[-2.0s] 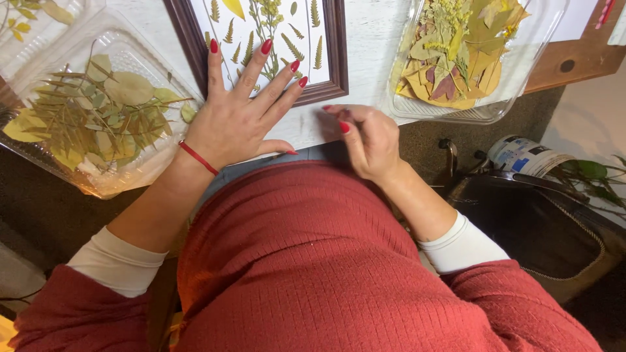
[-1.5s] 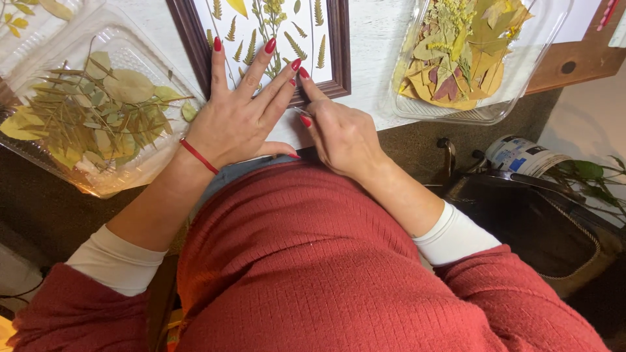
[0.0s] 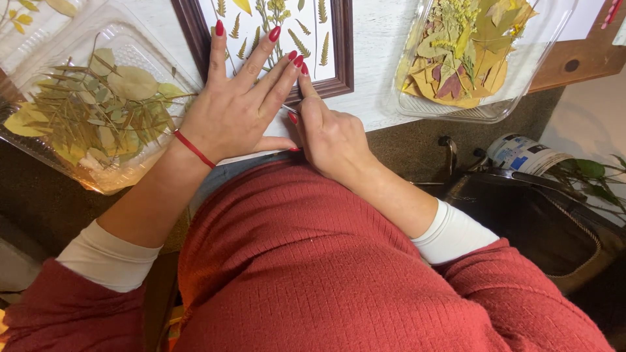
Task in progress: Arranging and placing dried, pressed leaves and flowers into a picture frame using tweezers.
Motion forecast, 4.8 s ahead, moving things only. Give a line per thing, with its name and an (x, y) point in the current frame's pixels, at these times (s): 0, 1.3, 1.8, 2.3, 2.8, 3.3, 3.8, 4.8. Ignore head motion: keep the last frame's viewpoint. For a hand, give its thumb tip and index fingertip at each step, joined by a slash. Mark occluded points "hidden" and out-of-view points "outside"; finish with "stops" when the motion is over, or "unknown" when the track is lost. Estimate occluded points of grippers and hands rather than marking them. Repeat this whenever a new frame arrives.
metal tweezers: (291, 110) (301, 103) (297, 99) (301, 100) (318, 102) outside outside (165, 54)
left hand: (295, 152)/(292, 65) (263, 153)/(226, 56) (263, 156)/(218, 64) (263, 155)/(220, 63) (282, 164)/(257, 82) (98, 163)/(49, 133) (13, 219)/outside (54, 138)/(45, 145)
right hand: (296, 119)/(308, 90) (307, 112)/(315, 104) (304, 109)/(313, 100) (306, 110)/(312, 95) (322, 107)/(327, 101) outside outside (157, 76)/(161, 65)

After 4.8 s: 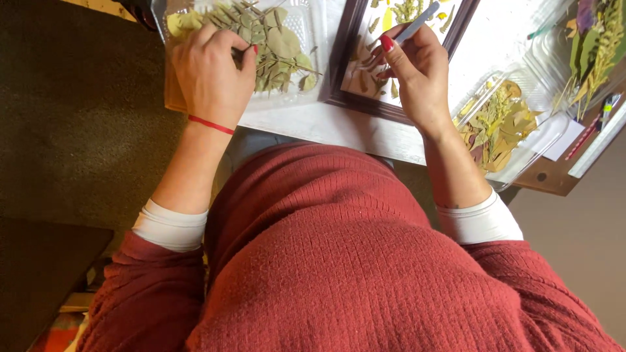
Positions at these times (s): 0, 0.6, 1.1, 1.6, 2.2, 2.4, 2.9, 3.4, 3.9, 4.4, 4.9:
metal tweezers: (405, 32) (439, 68) (498, 90) (537, 71) (474, 67) (496, 60) (485, 63) (513, 80) (485, 95) (487, 86) (486, 85)
small dried green leaf sprig: hidden hidden (385, 4) (449, 17) (438, 36) (438, 50) (423, 77) (431, 89) (410, 93) (410, 91) (411, 87)
left hand: (251, 49)/(242, 51) (284, 42)/(281, 42) (376, 6)/(379, 5) (447, 25)/(435, 28) (438, 42)/(430, 37) (440, 56)/(428, 55) (441, 76)/(428, 76) (420, 70)/(422, 66) (405, 103)/(414, 82) (402, 90)/(408, 79) (406, 88)/(410, 77)
right hand: (388, 42)/(387, 38) (424, 72)/(421, 67) (490, 89)/(485, 84) (507, 78)/(512, 65) (455, 86)/(447, 76) (464, 91)/(467, 86) (431, 99)/(456, 93) (447, 102)/(483, 99) (429, 105)/(470, 108) (432, 102)/(467, 103) (430, 98)/(466, 102)

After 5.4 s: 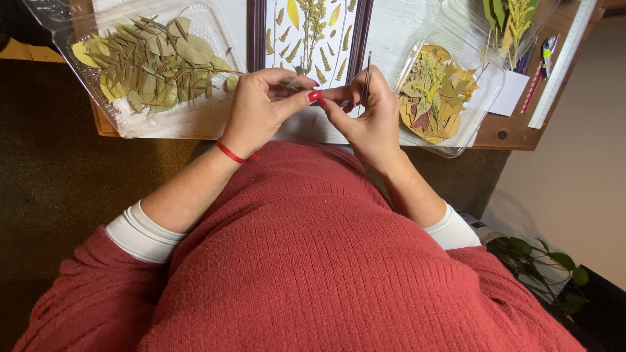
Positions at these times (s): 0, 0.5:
metal tweezers: (367, 82) (369, 67)
small dried green leaf sprig: (301, 89) (285, 80)
left hand: (309, 95)/(311, 86) (295, 84)/(297, 79)
right hand: (324, 99)/(356, 97) (329, 89)/(355, 84)

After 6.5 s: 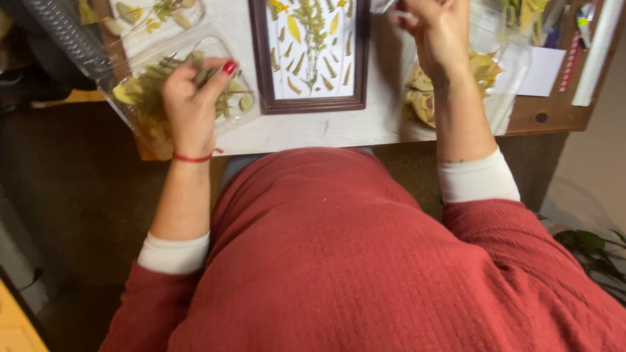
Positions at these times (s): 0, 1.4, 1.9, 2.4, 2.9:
metal tweezers: hidden (366, 73) (361, 75) (383, 54) hidden
small dried green leaf sprig: (210, 72) (302, 76) (298, 81) (282, 79) (247, 82)
left hand: (227, 69)/(224, 62) (312, 75)/(313, 75) (313, 81)/(313, 80) (300, 81)/(299, 80) (260, 80)/(258, 76)

